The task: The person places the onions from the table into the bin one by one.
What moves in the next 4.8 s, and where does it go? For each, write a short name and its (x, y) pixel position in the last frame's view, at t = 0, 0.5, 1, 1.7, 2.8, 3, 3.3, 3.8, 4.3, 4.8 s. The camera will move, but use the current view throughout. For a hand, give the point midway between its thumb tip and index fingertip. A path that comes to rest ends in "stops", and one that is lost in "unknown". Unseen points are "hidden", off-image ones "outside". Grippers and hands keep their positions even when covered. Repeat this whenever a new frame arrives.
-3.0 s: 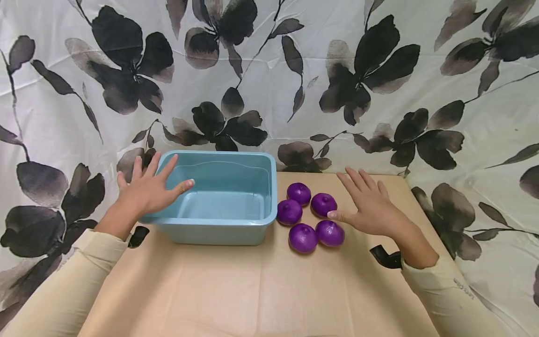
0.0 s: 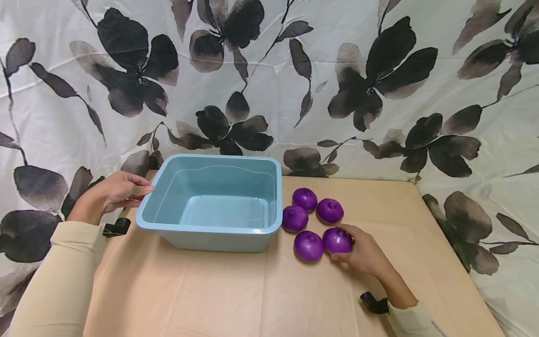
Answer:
purple onion: (337, 242) (339, 236) (329, 220) (298, 199) (247, 171) (238, 167) (223, 164) (202, 166) (190, 173) (183, 180)
right hand: (340, 241) (344, 237) (333, 222) (304, 200) (255, 172) (245, 169) (229, 165) (209, 168) (198, 176) (191, 182)

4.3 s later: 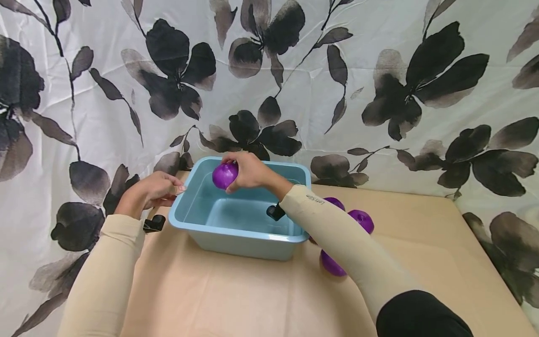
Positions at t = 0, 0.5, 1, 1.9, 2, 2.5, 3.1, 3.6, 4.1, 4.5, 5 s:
purple onion: (225, 175) (218, 182) (218, 188) (221, 203) (221, 204) (230, 209) stops
right hand: (229, 179) (222, 184) (223, 190) (226, 205) (226, 206) (225, 200) (241, 186) (290, 188) (346, 200) (365, 214) (358, 226)

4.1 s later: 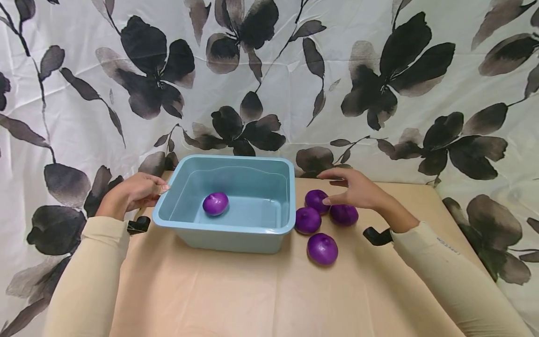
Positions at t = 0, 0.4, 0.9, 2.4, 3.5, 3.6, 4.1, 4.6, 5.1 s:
purple onion: (344, 213) (344, 213) (342, 213) (345, 198) (294, 179) (288, 180) (262, 183) (236, 185) (216, 187)
right hand: (328, 190) (348, 203) (342, 215) (349, 199) (296, 180) (292, 179) (264, 183) (238, 186) (219, 189)

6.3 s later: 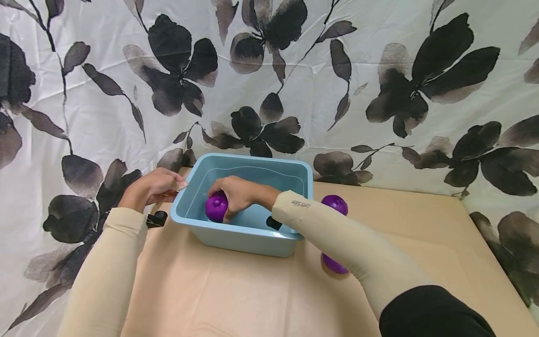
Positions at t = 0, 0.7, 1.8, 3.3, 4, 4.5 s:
purple onion: (217, 208) (216, 214) (224, 221) stops
purple onion: (335, 263) (335, 263) (335, 263) (343, 253) (327, 225) (295, 201)
right hand: (221, 210) (222, 215) (268, 183) (346, 255) (330, 229) (298, 204)

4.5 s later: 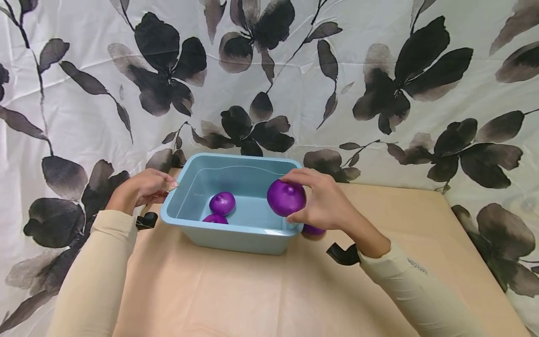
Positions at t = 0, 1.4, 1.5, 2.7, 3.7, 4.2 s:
purple onion: (286, 198) (236, 167) (235, 167) (241, 188) (256, 207) (256, 207)
right hand: (289, 201) (241, 169) (240, 170) (247, 190) (250, 188) (285, 185)

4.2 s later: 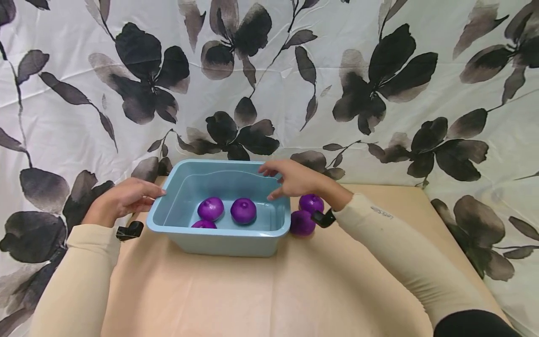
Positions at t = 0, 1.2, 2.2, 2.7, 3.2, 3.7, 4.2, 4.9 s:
purple onion: (302, 223) (301, 226) (306, 216) (299, 208) (272, 193) (255, 190) (232, 193) (215, 183)
right hand: (270, 186) (305, 227) (313, 219) (307, 211) (281, 197) (265, 195) (244, 196) (225, 187)

